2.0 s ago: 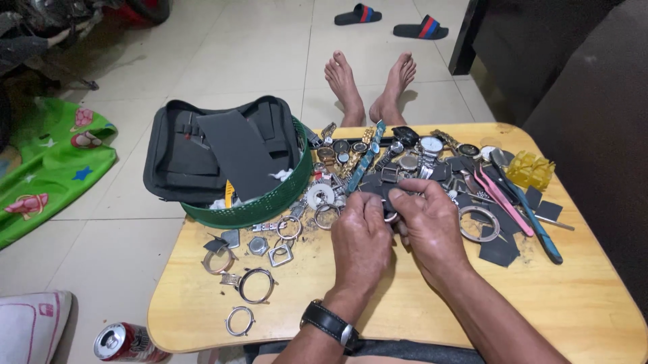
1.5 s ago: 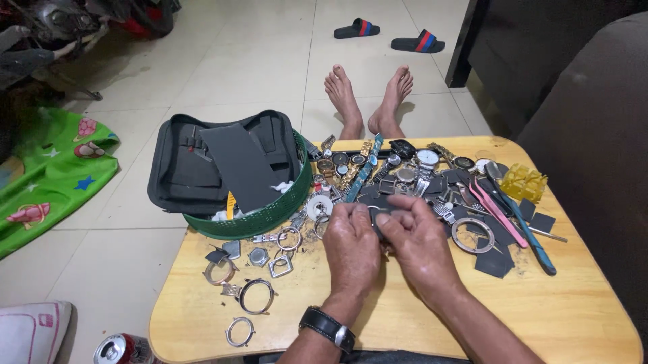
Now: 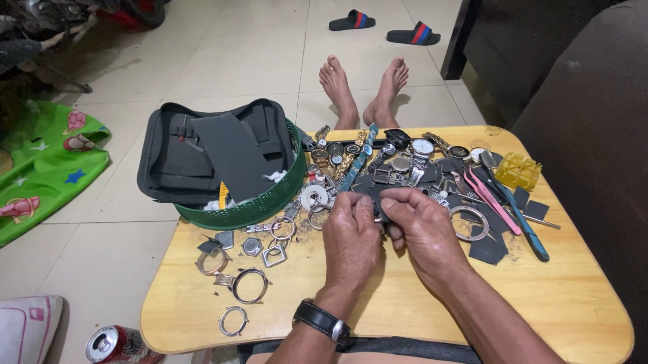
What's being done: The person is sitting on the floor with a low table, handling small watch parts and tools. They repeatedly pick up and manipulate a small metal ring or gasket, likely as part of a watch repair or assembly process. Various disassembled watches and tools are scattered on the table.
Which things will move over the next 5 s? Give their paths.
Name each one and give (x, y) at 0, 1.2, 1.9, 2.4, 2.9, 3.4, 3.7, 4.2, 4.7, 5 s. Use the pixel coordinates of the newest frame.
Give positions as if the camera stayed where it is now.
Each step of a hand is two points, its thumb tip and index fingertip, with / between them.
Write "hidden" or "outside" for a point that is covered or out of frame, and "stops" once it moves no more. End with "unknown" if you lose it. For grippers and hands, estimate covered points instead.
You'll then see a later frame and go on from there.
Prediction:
left hand: (366, 199)/(371, 203) (369, 201)/(369, 198) (370, 202)/(373, 198) (376, 207)/(381, 204) (366, 190)/(368, 192) (358, 190)/(365, 194) (363, 192)/(373, 195) (361, 194)/(371, 197) (364, 195)/(369, 198) (366, 196)/(376, 199)
right hand: (384, 202)/(383, 195) (385, 205)/(389, 194) (391, 199)/(396, 191) (392, 195)/(397, 184) (382, 193)/(387, 179) (382, 195)/(387, 189) (386, 193)/(383, 190) (383, 197)/(382, 194) (383, 195)/(382, 195) (390, 191)/(387, 191)

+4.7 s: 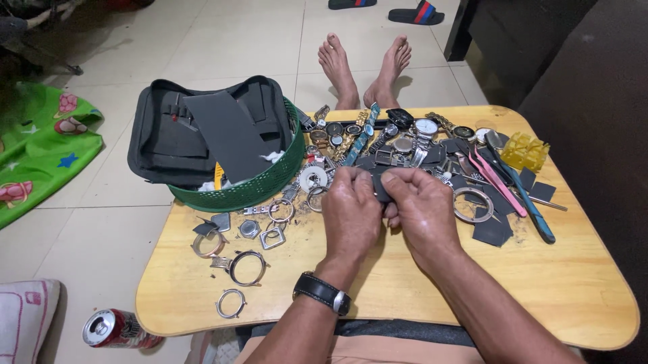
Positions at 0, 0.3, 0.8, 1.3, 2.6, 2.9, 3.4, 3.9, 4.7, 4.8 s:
right hand: (385, 177)/(383, 177) (392, 172)/(388, 173) (390, 175)/(387, 173) (390, 174)/(389, 173) (391, 179)/(388, 181) (387, 177)/(385, 175) (396, 171)/(399, 165) (386, 170)/(383, 168) (381, 180)/(379, 169) (390, 173)/(387, 162)

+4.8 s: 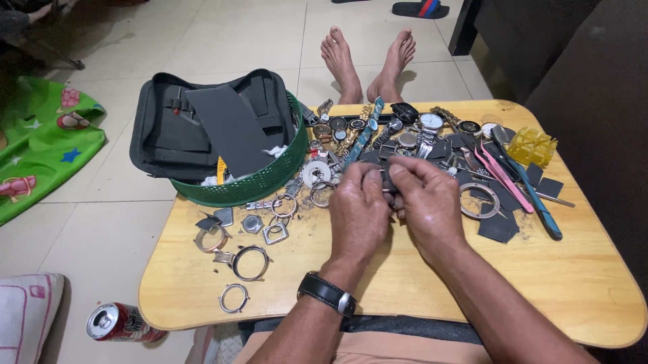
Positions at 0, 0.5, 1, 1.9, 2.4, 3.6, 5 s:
left hand: (371, 173)/(383, 171) (372, 170)/(379, 170) (368, 170)/(377, 170) (363, 167)/(370, 172) (364, 168)/(373, 164) (363, 170)/(373, 168) (374, 172)/(380, 176)

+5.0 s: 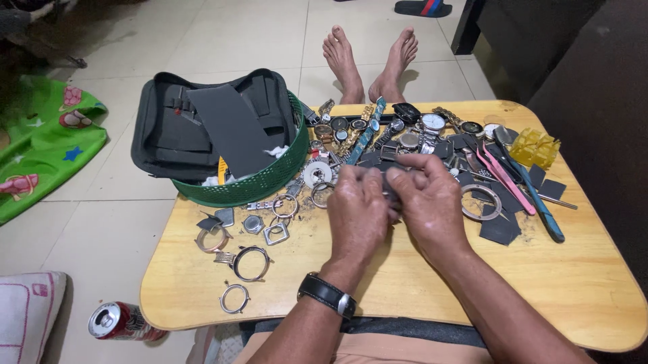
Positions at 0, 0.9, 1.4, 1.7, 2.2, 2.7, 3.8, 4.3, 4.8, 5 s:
right hand: (390, 171)/(398, 158) (392, 174)/(401, 160) (386, 177)/(398, 159) (387, 176)/(397, 159) (395, 164)/(401, 154) (388, 179)/(395, 160) (395, 171)/(402, 156) (396, 166)/(396, 154) (394, 165)/(393, 162) (384, 171)/(393, 172)

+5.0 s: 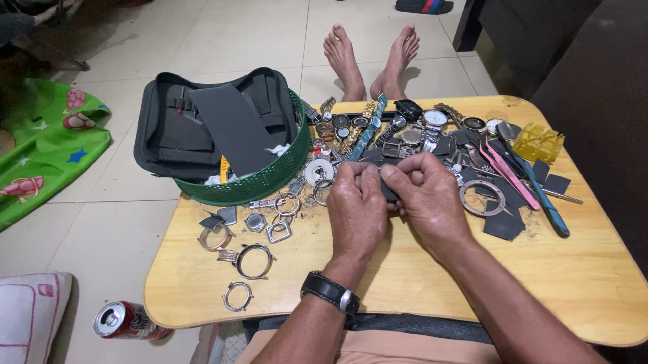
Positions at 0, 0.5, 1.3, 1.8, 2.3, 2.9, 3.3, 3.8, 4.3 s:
right hand: (384, 168)/(394, 169) (389, 165)/(394, 161) (395, 164)/(397, 148) (389, 175)/(398, 156) (397, 165)/(403, 151) (389, 168)/(399, 153) (389, 179)/(397, 158) (392, 169)/(398, 155) (396, 161)/(397, 152)

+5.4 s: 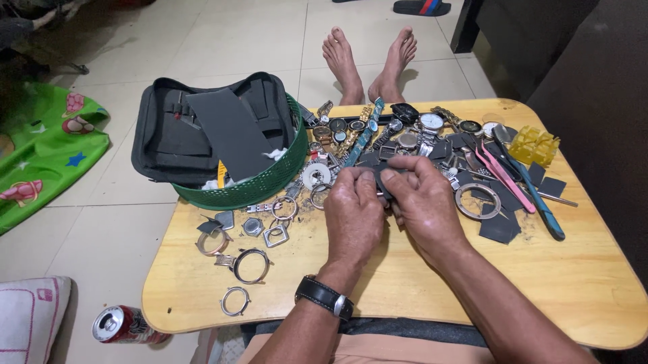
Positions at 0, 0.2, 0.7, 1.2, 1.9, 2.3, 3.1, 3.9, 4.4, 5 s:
right hand: (384, 175)/(389, 165) (390, 166)/(395, 158) (388, 179)/(393, 167) (389, 172)/(395, 161) (385, 175)/(395, 159) (390, 165)/(397, 159) (385, 178)/(395, 160) (393, 167)/(402, 157) (386, 166)/(383, 161) (391, 166)/(390, 159)

